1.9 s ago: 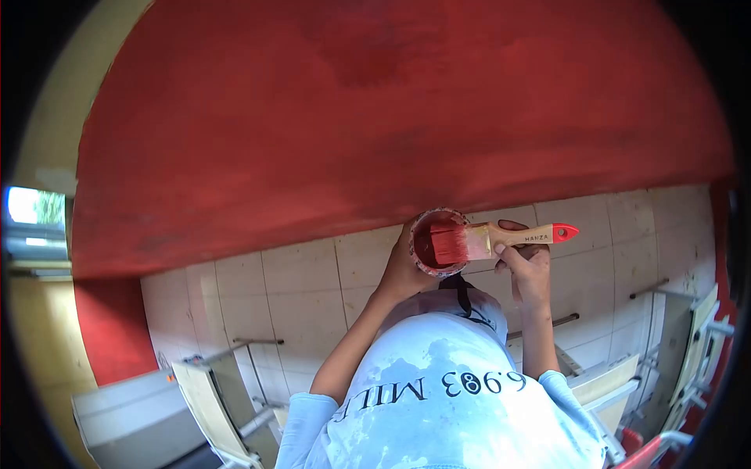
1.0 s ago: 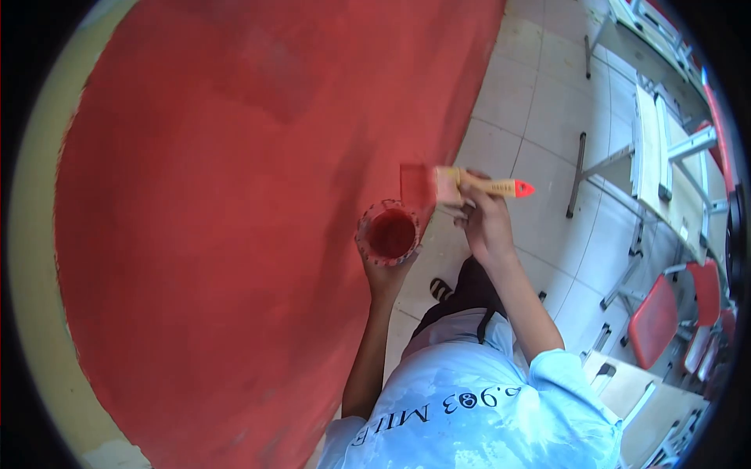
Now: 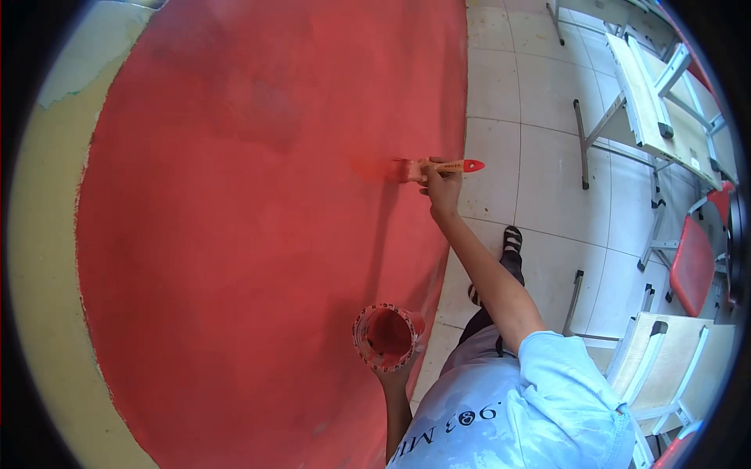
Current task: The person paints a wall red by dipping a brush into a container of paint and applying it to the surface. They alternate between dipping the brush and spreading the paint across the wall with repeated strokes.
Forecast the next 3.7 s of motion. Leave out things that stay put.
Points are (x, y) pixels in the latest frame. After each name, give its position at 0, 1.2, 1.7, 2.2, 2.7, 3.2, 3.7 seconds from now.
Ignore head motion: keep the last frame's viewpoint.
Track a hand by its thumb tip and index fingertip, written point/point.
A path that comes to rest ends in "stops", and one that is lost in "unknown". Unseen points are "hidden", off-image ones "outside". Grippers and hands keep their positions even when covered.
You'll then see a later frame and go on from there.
wooden paintbrush with red tip: (434, 169) (391, 147) (384, 183) (389, 185) (379, 165) (395, 114) (407, 107)
cup of red paint: (388, 337) (377, 348) (379, 350) (373, 351) (376, 344) (381, 341) (385, 338)
left hand: (420, 340)/(379, 317) (415, 354)/(366, 328) (418, 358)/(370, 329) (413, 358)/(363, 336) (415, 353)/(362, 328) unknown
right hand: (420, 156)/(421, 156) (368, 147)/(370, 141) (371, 185)/(374, 173) (375, 187)/(374, 173) (357, 165)/(357, 151) (378, 115)/(378, 104) (386, 107)/(388, 98)

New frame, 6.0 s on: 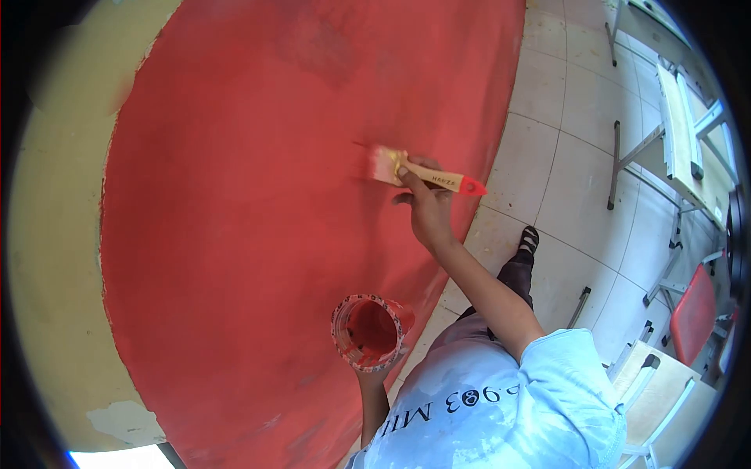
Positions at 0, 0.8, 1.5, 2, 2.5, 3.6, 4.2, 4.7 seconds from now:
wooden paintbrush with red tip: (420, 174) (620, 290) hidden hidden (648, 63) (624, 10) (616, 7) (605, 1)
cup of red paint: (370, 332) (390, 310) hidden hidden (552, 63) outside outside outside
left hand: (405, 346)/(358, 311) (421, 315)/(362, 285) (575, 322)/(528, 298) (611, 233)/(568, 195) (582, 84)/(547, 55) (617, 5)/outside outside (624, 0)/outside
right hand: (411, 170)/(413, 158) (629, 287)/(622, 282) unknown

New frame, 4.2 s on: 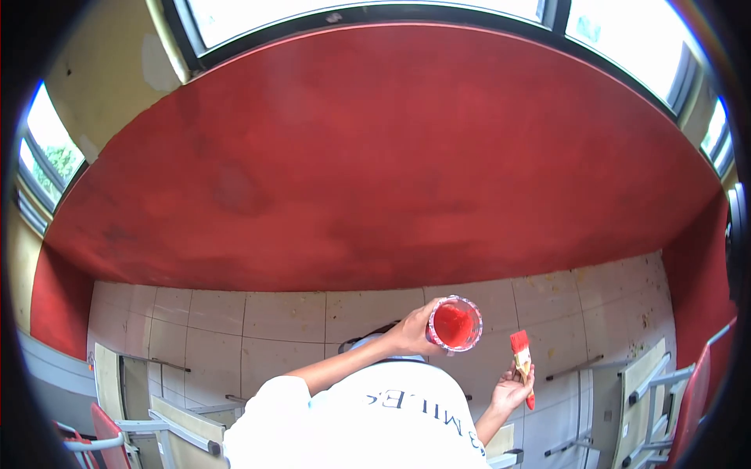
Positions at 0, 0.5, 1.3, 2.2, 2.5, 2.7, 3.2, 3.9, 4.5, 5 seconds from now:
wooden paintbrush with red tip: (524, 368) (523, 353) (519, 358) (525, 360) (515, 357) (495, 351) (438, 324) (472, 332) (475, 334) (493, 298)
cup of red paint: (453, 325) (447, 328) (448, 328) (447, 324) (445, 323) (441, 325) (428, 333) (439, 328) (434, 307) (452, 265)
left hand: (450, 354)/(454, 303) (449, 359)/(446, 306) (450, 358)/(448, 306) (445, 350)/(452, 305) (444, 349)/(452, 302) (440, 349)/(446, 300) (427, 353)/(435, 306) (438, 352)/(443, 302) (436, 334)/(445, 290) (452, 295)/(461, 257)
right hand: (533, 374)/(533, 363) (533, 356)/(531, 347) (531, 362)/(528, 354) (527, 369)/(538, 360) (512, 365)/(531, 357) (490, 359)/(512, 350) (439, 333)/(441, 325) (463, 341)/(476, 323) (469, 338)/(485, 333) (494, 303)/(497, 295)

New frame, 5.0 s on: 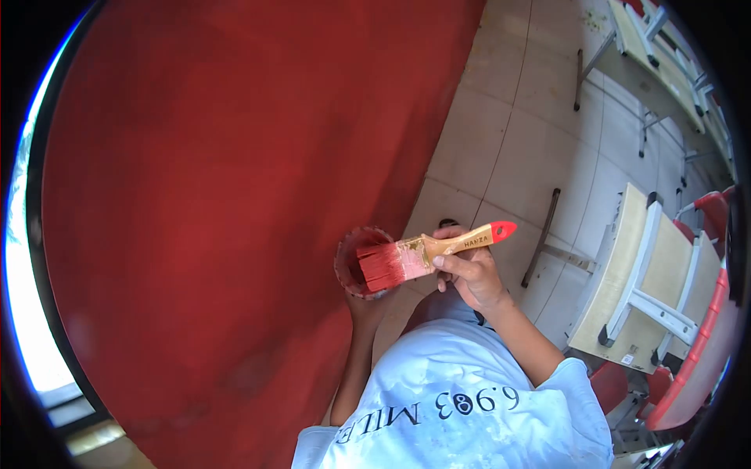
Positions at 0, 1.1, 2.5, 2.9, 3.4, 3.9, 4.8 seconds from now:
wooden paintbrush with red tip: (432, 251) (384, 95) (392, 146) (413, 184) (416, 177) (416, 162) (410, 149)
right hand: (438, 260)/(434, 235) (369, 94)/(372, 89) (377, 142)/(383, 137) (403, 181)/(409, 176) (403, 169)/(408, 167) (407, 155)/(412, 153) (401, 142)/(403, 139)

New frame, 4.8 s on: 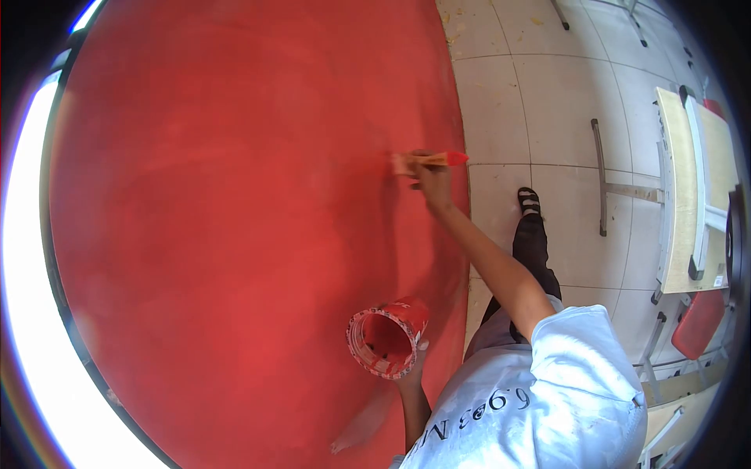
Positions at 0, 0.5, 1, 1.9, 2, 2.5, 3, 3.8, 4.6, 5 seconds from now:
wooden paintbrush with red tip: (425, 162) (404, 162) (407, 149) (383, 108) (402, 124) (431, 132) (405, 125) (431, 151) (471, 222) (348, 426)
cup of red paint: hidden hidden (371, 341) (392, 336) (392, 339) (391, 330) (397, 321) (390, 312) (393, 315) (370, 352)
right hand: (411, 160)/(412, 155) (389, 161)/(391, 155) (397, 150)/(396, 144) (379, 112)/(378, 105) (391, 124)/(392, 119) (422, 129)/(422, 126) (393, 126)/(395, 120) (420, 150)/(424, 143) (480, 228)/(477, 201) (362, 438)/(338, 419)

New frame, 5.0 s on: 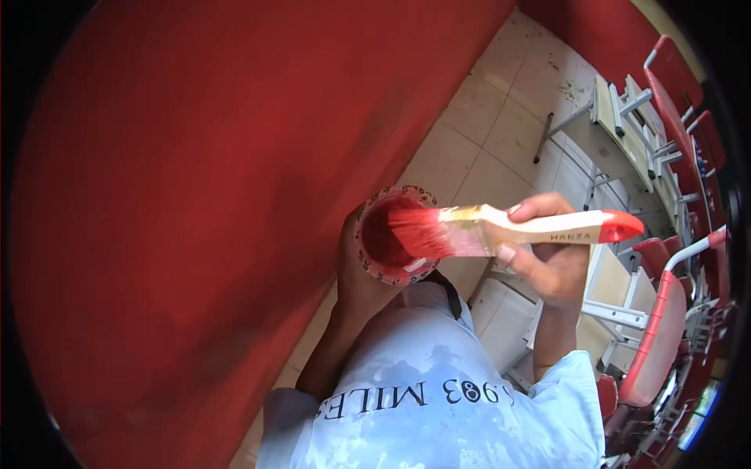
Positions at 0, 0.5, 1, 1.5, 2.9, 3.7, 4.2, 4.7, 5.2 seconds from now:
wooden paintbrush with red tip: (505, 230) (373, 264) (436, 200) (510, 129) (517, 123) (516, 121) (517, 117) (516, 118) (503, 106)
cup of red paint: (399, 236) (379, 266) (385, 236) (469, 159) (480, 138) (489, 116) (490, 108) (483, 117) (476, 126)
left hand: (426, 262)/(389, 203) (402, 281)/(358, 235) (419, 252)/(371, 204) (491, 174)/(470, 137) (498, 155)/(475, 121) (510, 132)/(498, 108) (509, 127)/(495, 95) (502, 135)/(477, 100) (498, 135)/(462, 112)
right hand: (503, 250)/(511, 214) (384, 278)/(381, 270) (437, 210)/(436, 183) (519, 131)/(509, 119) (521, 123)/(514, 116) (521, 121)/(515, 116) (522, 116)/(518, 113) (523, 118)/(519, 112) (509, 102)/(499, 97)

